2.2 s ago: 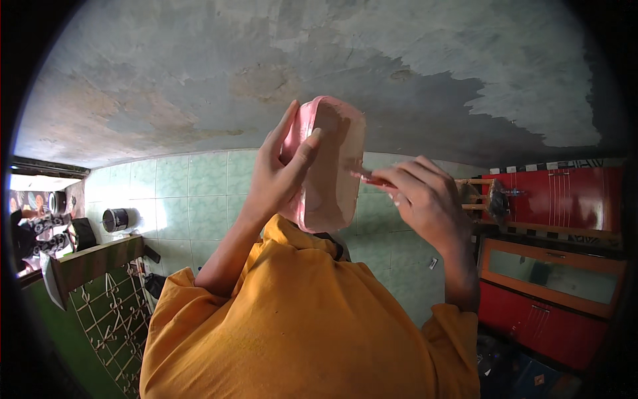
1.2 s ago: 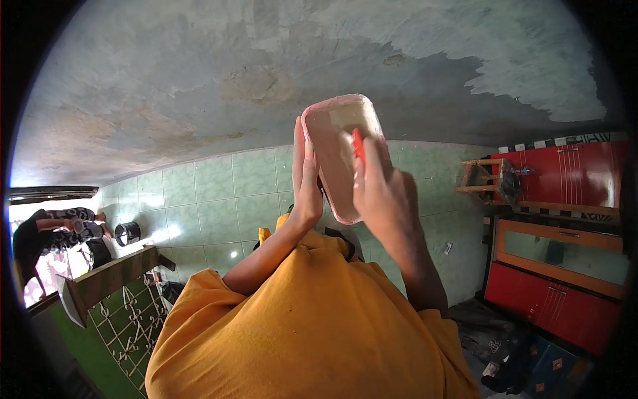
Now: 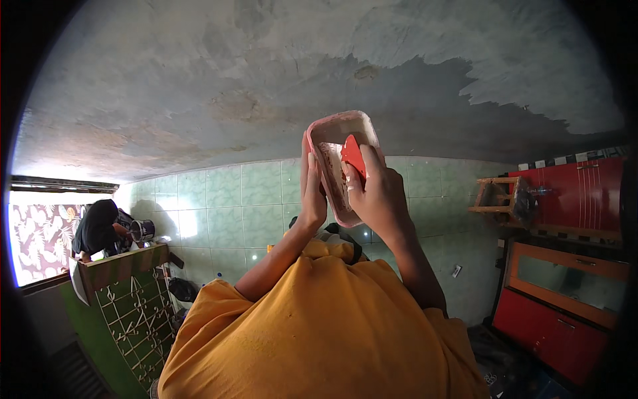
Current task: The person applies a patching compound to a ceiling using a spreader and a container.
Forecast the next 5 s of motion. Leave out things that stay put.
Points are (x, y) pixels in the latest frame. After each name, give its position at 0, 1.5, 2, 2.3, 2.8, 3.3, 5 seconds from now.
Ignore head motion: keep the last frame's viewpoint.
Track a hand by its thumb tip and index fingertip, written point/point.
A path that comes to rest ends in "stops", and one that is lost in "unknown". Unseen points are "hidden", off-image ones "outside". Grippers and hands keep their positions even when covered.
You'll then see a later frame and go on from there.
pink plastic container: (341, 167) (231, 167) (237, 167) (251, 169) (273, 167) (289, 179) (300, 173)
red putty spreader: (345, 160) (300, 160) (300, 169) (326, 152) (318, 174) (361, 186) (333, 207)
left hand: (308, 153)/(314, 128) (206, 140)/(227, 122) (214, 135)/(241, 119) (229, 135)/(253, 124) (250, 125)/(280, 118) (259, 141)/(285, 130) (312, 133)/(315, 125)
right hand: (347, 162)/(356, 150) (311, 148)/(319, 145) (308, 160)/(317, 157) (337, 149)/(349, 145) (329, 196)/(318, 180) (374, 202)/(363, 188) (325, 193)/(328, 172)

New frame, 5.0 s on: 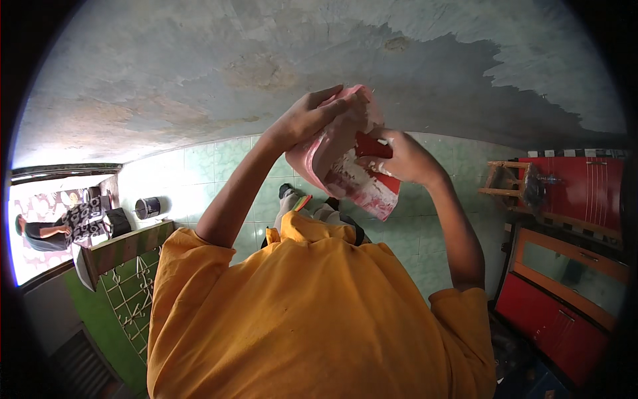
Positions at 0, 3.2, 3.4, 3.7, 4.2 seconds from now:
pink plastic container: (334, 140) hidden hidden (241, 206) (248, 197)
red putty spreader: (367, 177) (312, 70) (315, 20) (313, 75) (360, 68)
right hand: (360, 161)/(362, 140) (325, 75)/(319, 54) (319, 42)/(312, 18) (323, 83)/(317, 63) (362, 79)/(361, 59)

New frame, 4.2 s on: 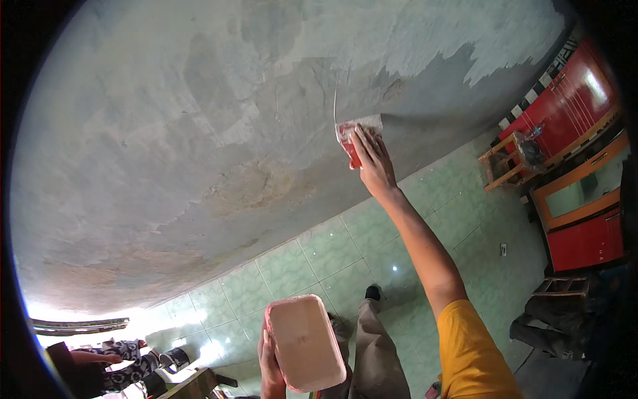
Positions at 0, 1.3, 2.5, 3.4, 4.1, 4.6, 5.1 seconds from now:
pink plastic container: (306, 343) (318, 343) (301, 351) (307, 345) (346, 320) (353, 324) (346, 333)
red putty spreader: (356, 138) (327, 91) (295, 138) (358, 125) (390, 87) (388, 93) (386, 85)
left hand: (265, 332)/(276, 311) (276, 334)/(283, 314) (257, 341)/(269, 321) (266, 338)/(276, 317) (303, 314)/(311, 297) (310, 318)/(320, 300) (303, 326)/(313, 309)
right hand: (362, 150)/(355, 127) (336, 120)/(330, 85) (303, 156)/(292, 129) (371, 139)/(363, 115) (391, 110)/(391, 85) (397, 109)/(396, 85) (391, 108)/(392, 79)

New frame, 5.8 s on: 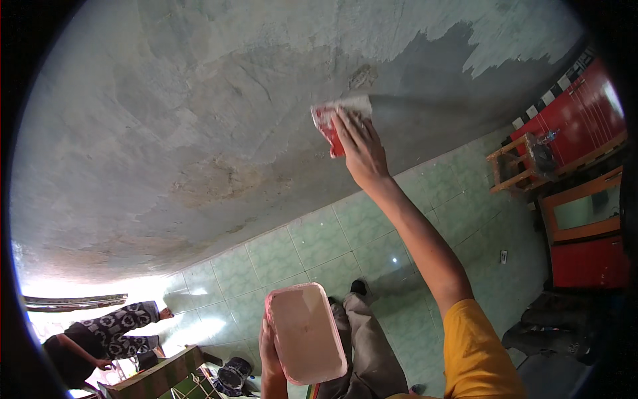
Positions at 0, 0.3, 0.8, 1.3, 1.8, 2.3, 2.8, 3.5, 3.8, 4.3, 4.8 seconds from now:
pink plastic container: (306, 333) (304, 334) (303, 333) (299, 337) (299, 336) (304, 334) (297, 318) (377, 330) (362, 321) (319, 308) (277, 280)
red putty spreader: (336, 120) (350, 80) (322, 89) (334, 95) (336, 91) (350, 169) (388, 264) (449, 231) (472, 216) (433, 219) (371, 244)
left hand: (262, 320)/(276, 304) (263, 321)/(276, 304) (260, 322)/(275, 305) (255, 324)/(270, 307) (257, 322)/(273, 306) (252, 322)/(268, 301) (216, 307)/(245, 273) (267, 323)/(294, 257) (273, 307)/(265, 231) (307, 258)/(278, 187) (267, 214)/(265, 184)
right hand: (347, 134)/(337, 109) (360, 99)/(351, 71) (335, 110)/(327, 77) (345, 113)/(340, 82) (344, 114)/(341, 81) (348, 176)/(345, 165) (395, 291)/(381, 273) (397, 260)/(390, 226) (486, 204)/(491, 179) (434, 189)/(434, 146) (366, 225)/(363, 198)

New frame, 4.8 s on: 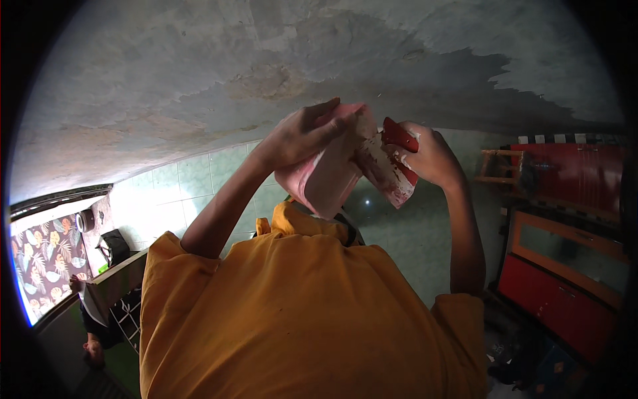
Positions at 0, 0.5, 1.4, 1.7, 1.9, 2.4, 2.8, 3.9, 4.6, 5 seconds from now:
pink plastic container: (327, 163) (318, 145) (321, 192) (323, 215) (314, 221) (304, 228) (309, 228) (301, 234) (306, 232) (309, 229)
red putty spreader: (389, 162) (345, 187) (425, 89) (393, 59) (383, 70) (378, 81) (392, 89) (371, 69) (394, 88) (397, 75)
left hand: (346, 118)/(333, 99) (329, 105)/(331, 102) (288, 165)/(306, 156) (287, 196)/(304, 185) (280, 206)/(291, 193) (271, 212)/(280, 201) (277, 211)/(285, 200) (266, 218)/(276, 207) (276, 215)/(283, 205) (276, 212)/(285, 201)
right hand: (391, 148)/(393, 132) (344, 172)/(343, 159) (426, 99)/(423, 90) (389, 73)/(394, 52) (385, 84)/(391, 64) (389, 90)/(389, 73) (399, 95)/(401, 78) (375, 80)/(371, 62) (398, 96)/(401, 81) (404, 84)/(402, 68)

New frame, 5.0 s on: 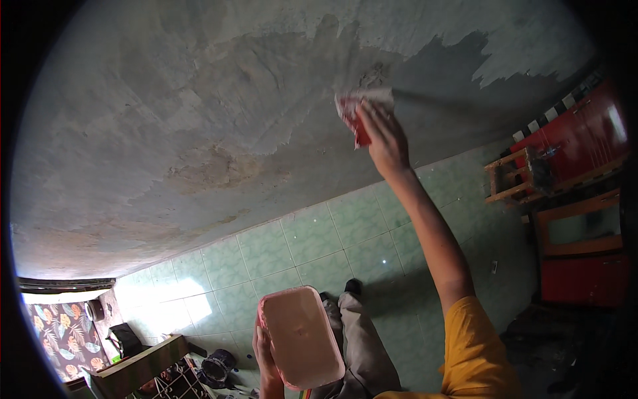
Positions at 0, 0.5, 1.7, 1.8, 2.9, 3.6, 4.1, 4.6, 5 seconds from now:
pink plastic container: (301, 337) (302, 335) (388, 325) (394, 321) (444, 268) (335, 314) (312, 319) (312, 322) (320, 321)
red putty spreader: (359, 113) (357, 98) (437, 299) (440, 289) (487, 188) (401, 83) (377, 97) (371, 109) (379, 128)
left hand: (254, 326)/(266, 308) (256, 323)/(268, 304) (311, 346)/(282, 252) (328, 341)/(296, 245) (377, 265)/(363, 211) (280, 305)/(282, 281) (269, 318)/(273, 298) (267, 323)/(270, 302) (275, 323)/(276, 301)
right hand: (371, 122)/(361, 100) (368, 112)/(355, 90) (442, 303)/(458, 250) (444, 295)/(458, 242) (502, 170)/(491, 160) (398, 106)/(405, 75) (383, 121)/(384, 92) (382, 125)/(378, 99) (395, 136)/(390, 113)

